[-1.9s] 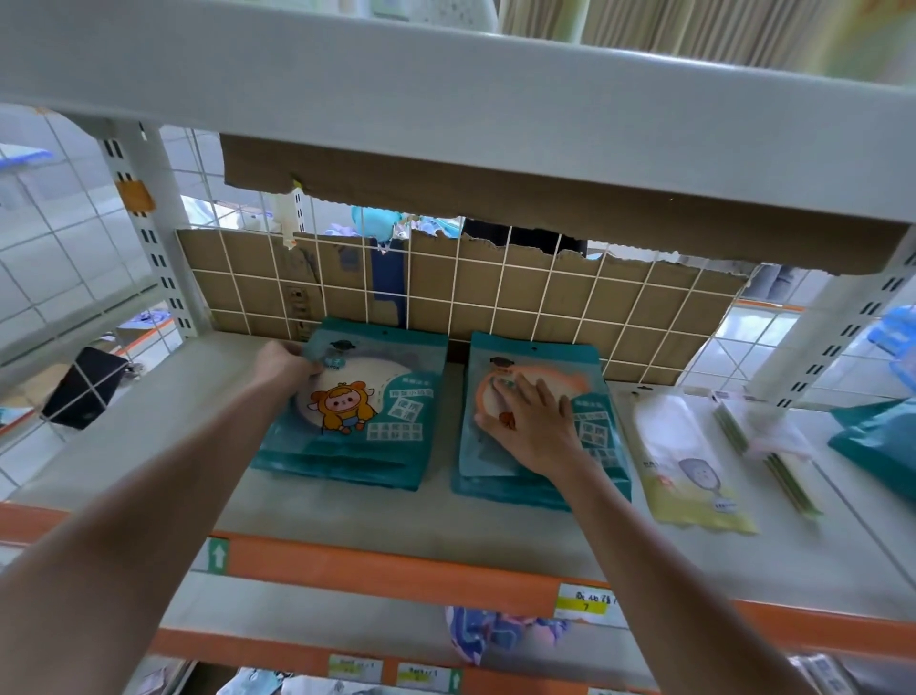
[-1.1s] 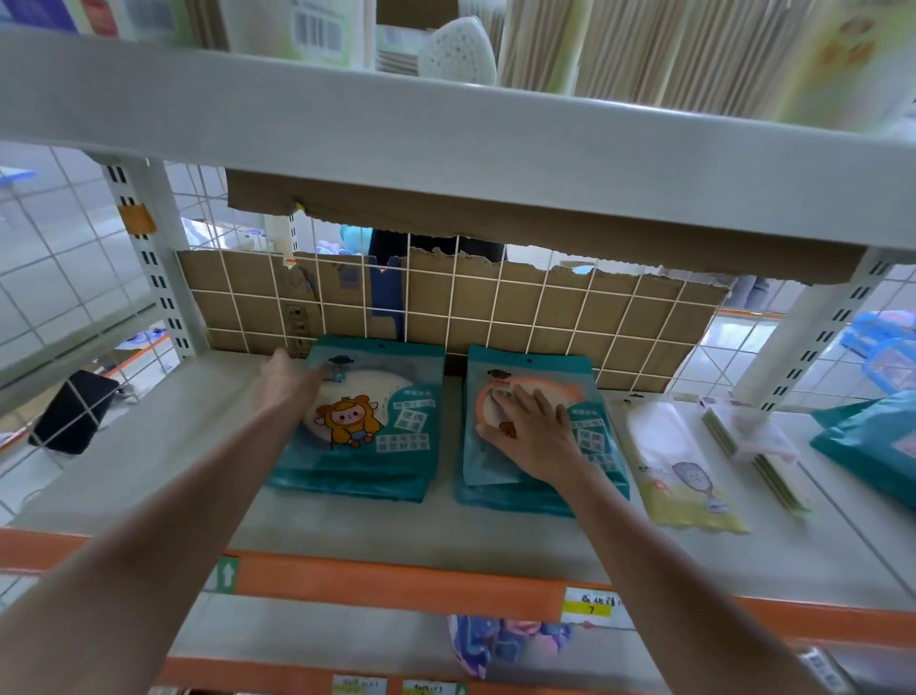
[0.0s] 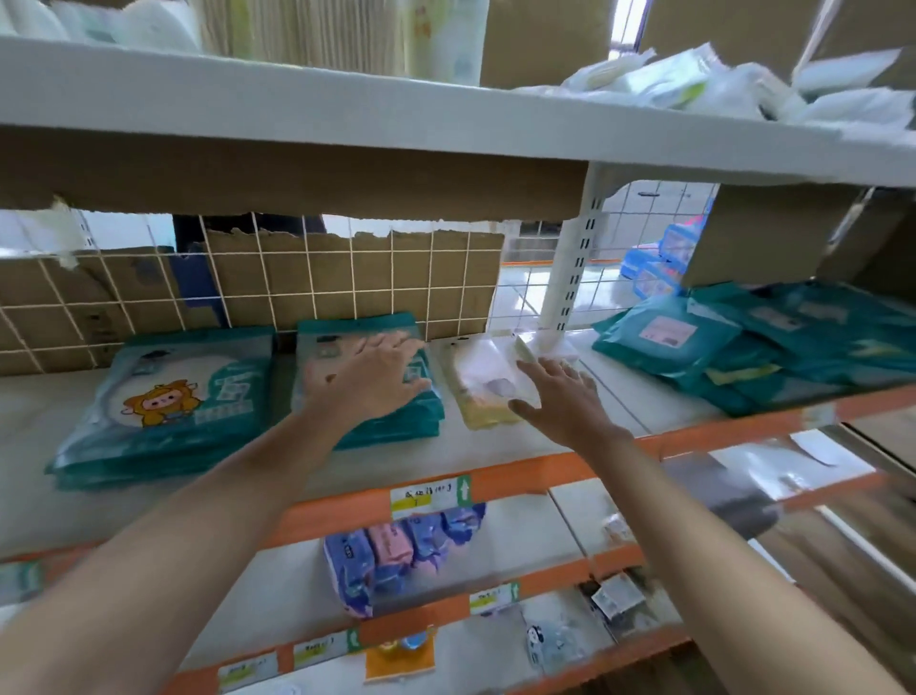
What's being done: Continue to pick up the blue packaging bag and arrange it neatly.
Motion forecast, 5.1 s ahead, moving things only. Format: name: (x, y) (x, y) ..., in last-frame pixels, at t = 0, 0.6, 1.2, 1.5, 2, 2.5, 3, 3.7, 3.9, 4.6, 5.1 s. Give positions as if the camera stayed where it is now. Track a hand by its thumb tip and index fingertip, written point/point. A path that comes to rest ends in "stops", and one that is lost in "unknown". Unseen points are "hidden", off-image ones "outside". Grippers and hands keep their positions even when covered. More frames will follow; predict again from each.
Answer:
teal bag with pink label and orange ring: (763, 318) (763, 318) (763, 318) (763, 318) (763, 318) (763, 318) (768, 325) (781, 325) (799, 318) (808, 341) (744, 374)
teal bag with cream label and yellow ring: (830, 311) (830, 311) (830, 311) (830, 311) (830, 311) (830, 311) (827, 314) (825, 312) (823, 313) (900, 300) (826, 347)
left hand: (432, 379)/(424, 334) (629, 394)/(615, 357) (683, 317)/(671, 289) (685, 304)/(673, 278) (719, 299)/(700, 284) (725, 304)/(696, 302) (752, 323)/(708, 309) (755, 322)/(726, 303) (770, 315)/(756, 311) (767, 303)/(762, 301) (704, 316)/(692, 308)
right hand: (508, 397)/(518, 352) (690, 410)/(689, 366) (735, 330)/(737, 299) (733, 310)/(735, 282) (777, 299)/(773, 276) (860, 302)/(865, 302) (854, 311)/(869, 319) (851, 316)/(845, 315) (853, 316)/(846, 315) outside (846, 299)/(837, 296)

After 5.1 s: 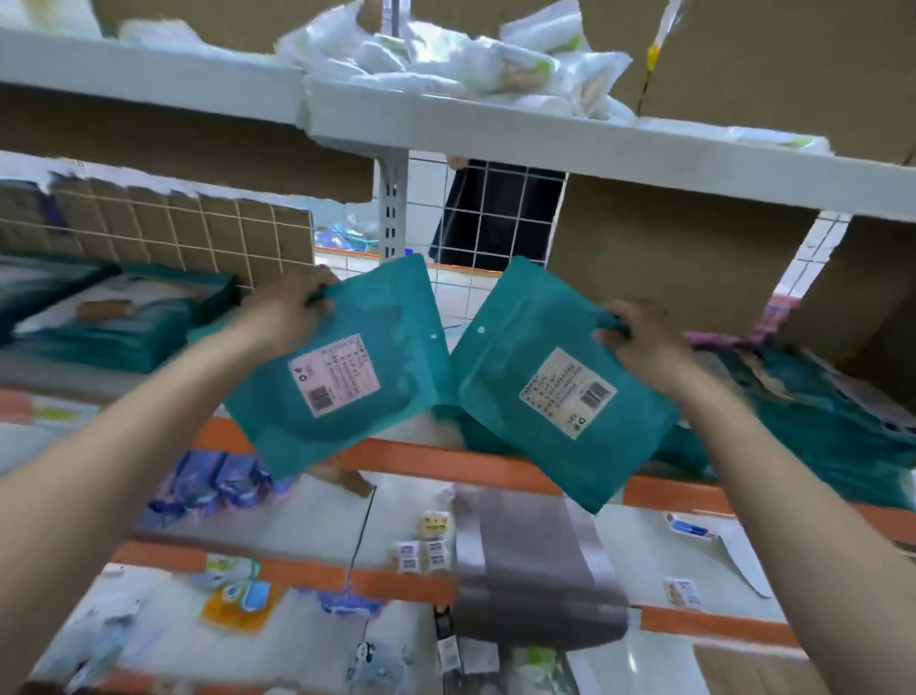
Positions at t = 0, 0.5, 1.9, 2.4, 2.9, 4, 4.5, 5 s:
teal bag with pink label and orange ring: (336, 370) (159, 361) (37, 297) outside outside stops
teal bag with cream label and yellow ring: (561, 387) (400, 355) (177, 302) (92, 307) (97, 300) (21, 244) (63, 236) (97, 273)
left hand: (330, 299)/(338, 291) (170, 285)/(183, 269) (40, 237)/(52, 234) unknown
right hand: (590, 329)/(585, 324) (406, 296)/(410, 295) (181, 238)/(179, 243) (109, 245)/(85, 245) (110, 237)/(103, 241) outside (76, 236)/(69, 231) (98, 262)/(106, 257)

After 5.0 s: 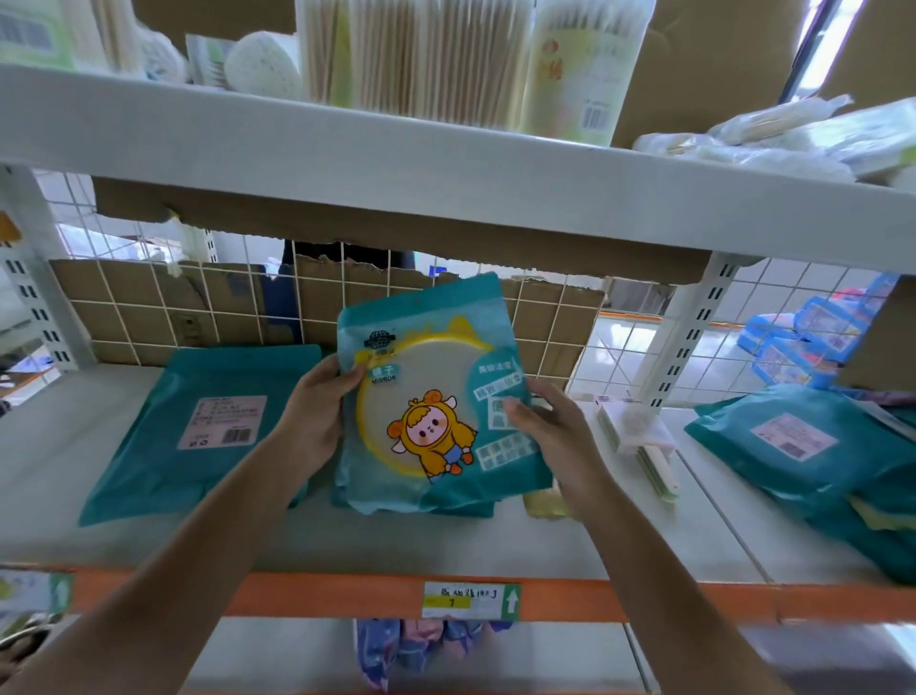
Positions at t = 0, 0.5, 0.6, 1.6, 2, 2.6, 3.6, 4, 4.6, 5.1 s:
teal bag with pink label and orange ring: (215, 427) (215, 427) (215, 427) (215, 427) (215, 427) (215, 427) (208, 408) (189, 394) (222, 496) (211, 495)
teal bag with cream label and yellow ring: (437, 398) (418, 427) (418, 427) (425, 419) stops
left hand: (362, 368)/(377, 359) (376, 379)/(369, 375) (374, 385)/(361, 369) (387, 459)/(367, 414) (393, 468)/(382, 414) (285, 516)/(278, 442) (117, 416)/(154, 415) (79, 307)/(110, 307) (195, 410)/(209, 304) (179, 420)/(172, 420)
right hand: (502, 401)/(501, 391) (478, 480)/(494, 432) (476, 476)/(492, 433) (482, 482)/(490, 426) (486, 478)/(493, 426) (425, 497)/(438, 429) (282, 481)/(309, 403) (208, 471)/(294, 385) (263, 472)/(285, 467) (303, 425)/(325, 372)

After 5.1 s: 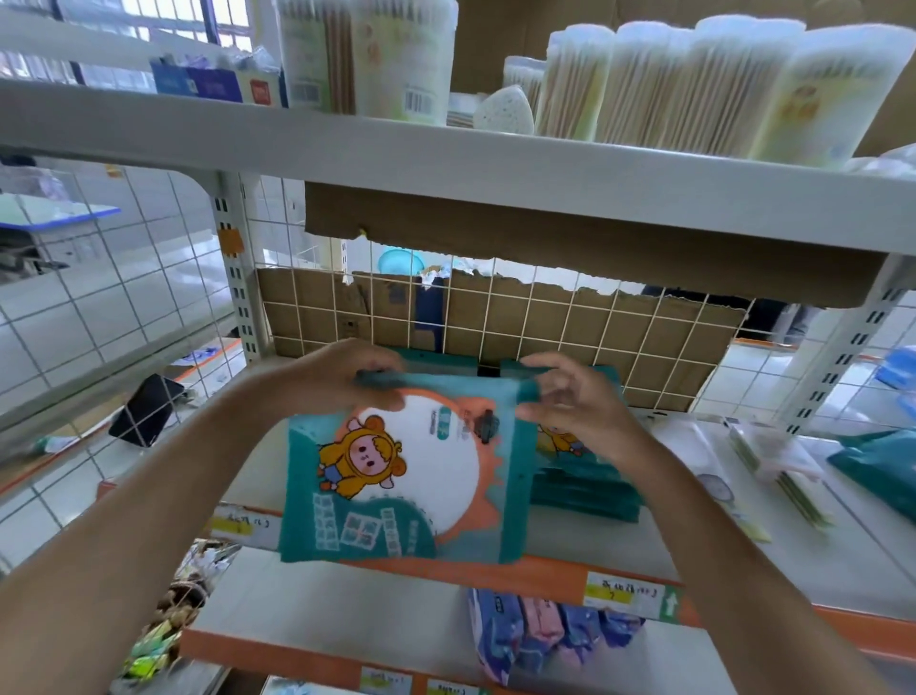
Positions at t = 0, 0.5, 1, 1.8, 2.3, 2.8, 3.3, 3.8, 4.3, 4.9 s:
teal bag with pink label and orange ring: (411, 467) (396, 415) (389, 406) (406, 408) (409, 404) stops
left hand: (400, 400)/(403, 398) (339, 376)/(339, 381) (340, 377)/(335, 388) (377, 378)/(353, 364) (427, 411)/(396, 372) (386, 386)/(355, 365) (374, 403)/(350, 378) (377, 409)/(354, 379) (358, 460)/(351, 388) (363, 453)/(357, 381)
right hand: (510, 410)/(517, 368) (503, 414)/(519, 378) (500, 405)/(516, 372) (504, 406)/(517, 378) (503, 406)/(516, 378) (487, 405)/(498, 379) (439, 442)/(463, 419) (440, 450)/(467, 423) (441, 459)/(468, 428) (452, 456)/(474, 402)

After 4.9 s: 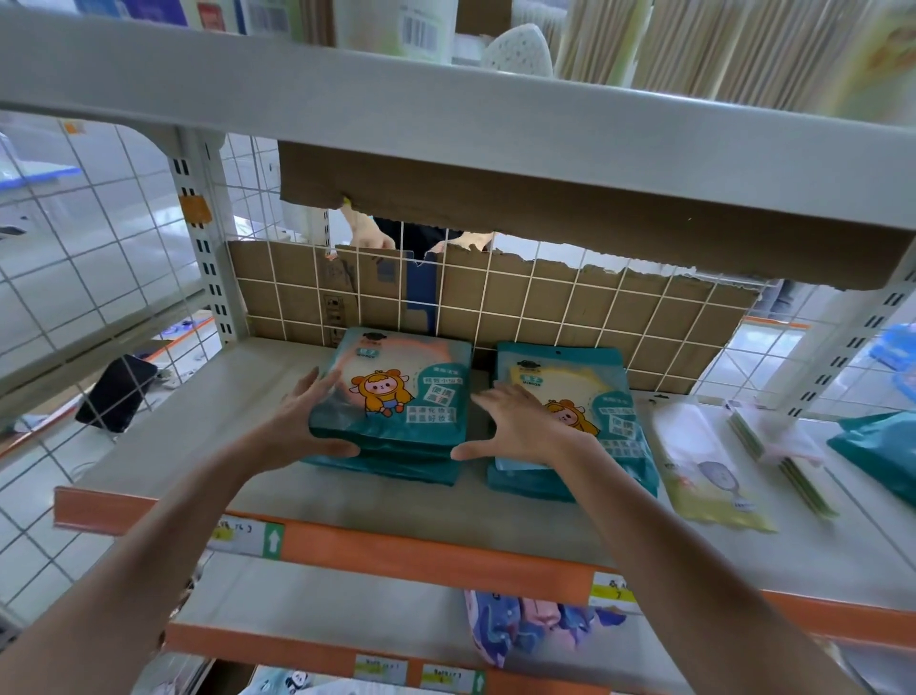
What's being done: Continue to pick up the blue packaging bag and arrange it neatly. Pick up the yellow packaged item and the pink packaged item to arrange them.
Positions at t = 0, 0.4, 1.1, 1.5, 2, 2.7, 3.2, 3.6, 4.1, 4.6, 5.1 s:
teal bag with pink label and orange ring: (395, 385) (417, 389) stops
left hand: (353, 447)/(344, 368) (433, 430)/(431, 358) (683, 504)/(675, 425) outside outside outside outside outside outside outside outside
right hand: (450, 451)/(472, 390) (518, 438)/(533, 388) (756, 535)/(767, 468) outside outside outside outside outside outside outside outside

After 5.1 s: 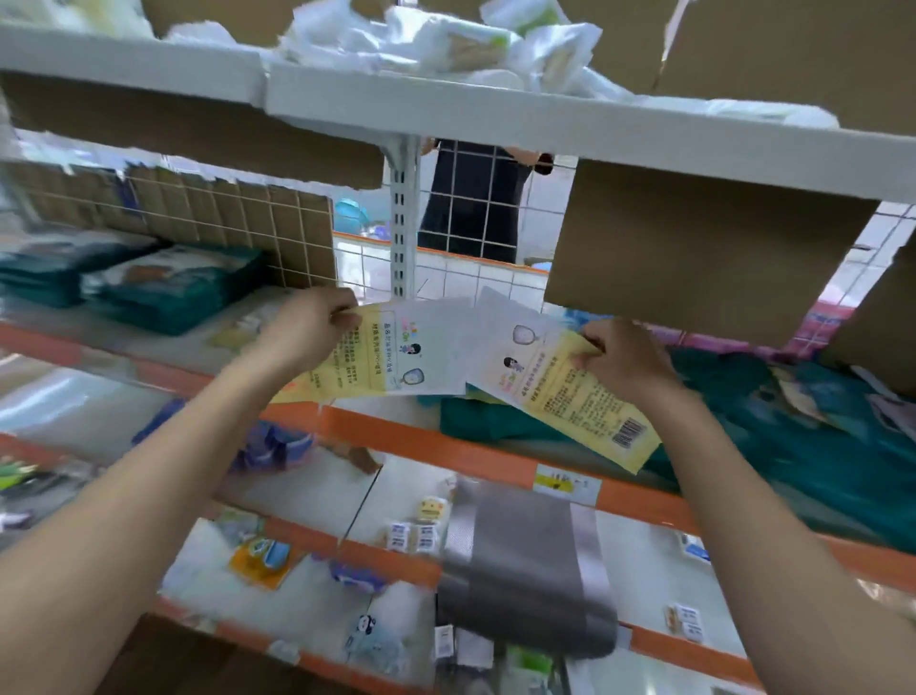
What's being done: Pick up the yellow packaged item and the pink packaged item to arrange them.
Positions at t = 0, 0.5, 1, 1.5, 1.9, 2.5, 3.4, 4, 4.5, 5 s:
yellow packet with green item: (375, 353) (187, 354) (156, 264) (165, 239) (180, 249) (189, 249) (234, 268) (272, 241) (250, 265) (271, 306)
yellow packet with pink item: (561, 380) (377, 355) (314, 282) (297, 297) (324, 354) (348, 381) (282, 335) stops
left hand: (353, 315)/(347, 324) (157, 316)/(167, 325) (122, 233)/(132, 242) (152, 216)/(154, 229) (177, 227)/(176, 239) (186, 229)/(189, 243) (230, 253)/(239, 259) (270, 285)/(279, 250) (242, 270)/(250, 260) (213, 290)/(244, 285)
right hand: (569, 352)/(567, 355) (399, 328)/(400, 337) (337, 267)/(338, 274) (336, 289)/(327, 290) (351, 338)/(341, 339) (361, 356)/(356, 359) (267, 282)/(266, 272) (259, 241)/(279, 258) (290, 267)/(298, 263) (304, 302)/(309, 295)

